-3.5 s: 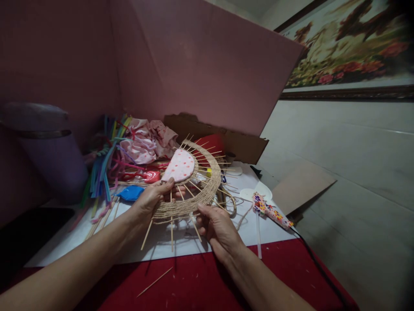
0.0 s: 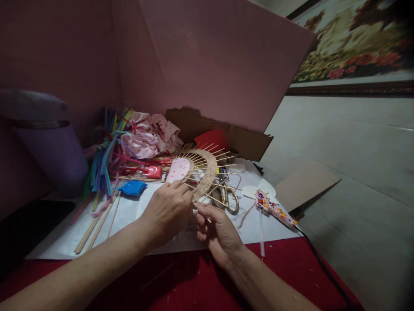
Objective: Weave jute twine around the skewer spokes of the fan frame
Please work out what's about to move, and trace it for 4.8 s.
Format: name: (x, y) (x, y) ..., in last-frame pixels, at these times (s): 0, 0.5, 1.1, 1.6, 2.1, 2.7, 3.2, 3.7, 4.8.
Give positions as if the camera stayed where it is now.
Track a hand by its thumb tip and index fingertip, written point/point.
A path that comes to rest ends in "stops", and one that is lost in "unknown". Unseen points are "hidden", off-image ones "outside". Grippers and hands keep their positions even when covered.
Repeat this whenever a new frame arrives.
right hand: (200, 207)/(200, 211) (200, 207)/(201, 209) (200, 209)/(203, 207) (200, 209)/(204, 209) (198, 211)/(202, 209) (200, 209)/(202, 207) (249, 199)/(246, 198) (268, 213)/(268, 199) (279, 216)/(275, 208)

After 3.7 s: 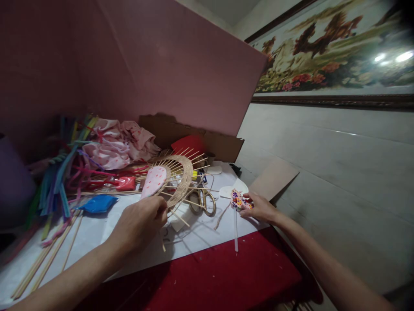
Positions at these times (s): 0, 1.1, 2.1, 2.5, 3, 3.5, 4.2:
floral hot glue gun: (243, 202) (245, 207) (261, 192) (258, 195) (266, 197) (218, 218) (195, 208)
flat white paddle-shaped piece: (234, 190) (235, 196) (238, 197) (230, 205) (238, 202) hidden hidden
right hand: (241, 211)/(242, 198) (250, 213)/(247, 206) (264, 197)/(256, 199) (262, 197)/(252, 201) (259, 195)/(257, 201) (211, 233)/(227, 253) (191, 219)/(205, 233)

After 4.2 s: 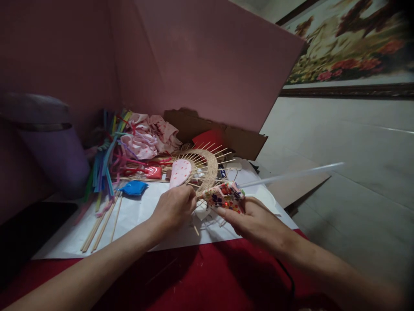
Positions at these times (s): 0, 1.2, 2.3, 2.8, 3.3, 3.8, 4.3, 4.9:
floral hot glue gun: (225, 197) (222, 195) (222, 195) (224, 195) (228, 195) (234, 183) (285, 186) (273, 213)
right hand: (221, 207)/(234, 223) (219, 205)/(229, 216) (222, 205)/(226, 215) (222, 205)/(229, 218) (224, 204)/(235, 217) (225, 195)/(241, 214) (284, 196)/(278, 194) (282, 218)/(274, 201)

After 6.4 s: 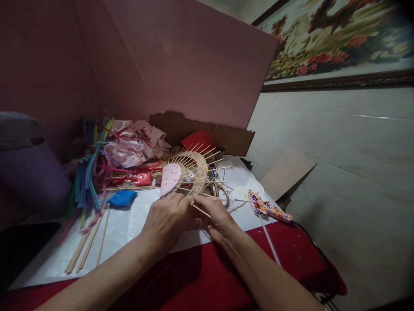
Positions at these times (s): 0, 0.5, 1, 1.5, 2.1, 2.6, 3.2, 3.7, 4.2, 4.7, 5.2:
jute twine strand: (191, 202) (191, 204) (192, 204) (190, 206) stops
left hand: (191, 206)/(187, 210) (187, 206)/(189, 209) (186, 207)/(190, 211) (185, 208)/(191, 212) (185, 207)/(189, 212) (184, 209)/(192, 212) (183, 206)/(187, 213) (181, 207)/(188, 209) (181, 207)/(188, 210) (182, 207)/(188, 209) (185, 210)/(191, 214)
right hand: (194, 194)/(190, 201) (192, 199)/(190, 202) (193, 196)/(190, 203) (191, 202)/(190, 206) (192, 202)/(189, 205) (191, 199)/(189, 205) (191, 198)/(188, 205) (193, 204)/(193, 209) (192, 204)/(193, 210) (194, 197)/(191, 209) (192, 207)/(192, 209)

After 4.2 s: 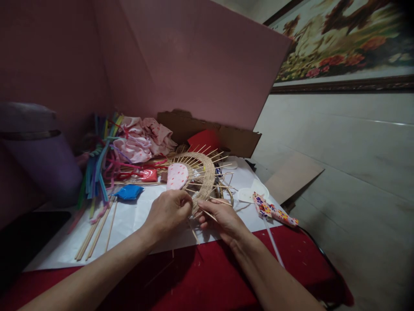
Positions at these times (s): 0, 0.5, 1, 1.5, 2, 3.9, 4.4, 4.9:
jute twine strand: (194, 207) (195, 205) (196, 205) (196, 206) (192, 202) (183, 210) (179, 230) (179, 230)
left hand: (186, 204)/(193, 207) (187, 204)/(193, 207) (190, 207)/(196, 212) (192, 210)/(197, 214) (187, 201)/(193, 204) (185, 196)/(183, 191) (179, 184)/(180, 185) (178, 183)/(181, 185)

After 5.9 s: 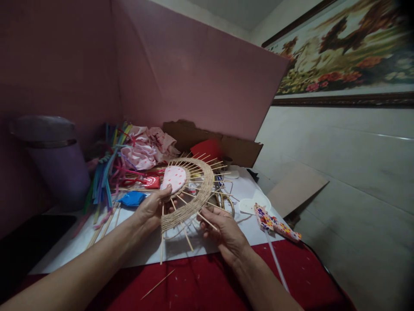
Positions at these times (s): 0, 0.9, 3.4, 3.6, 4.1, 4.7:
jute twine strand: (184, 230) (182, 232) (191, 230) (189, 230) (230, 196) (231, 197)
right hand: (203, 207)/(201, 211) (190, 231)/(188, 226) (198, 219)/(196, 223) (196, 224)/(193, 223) (235, 199)/(241, 193) (236, 195)/(232, 190)

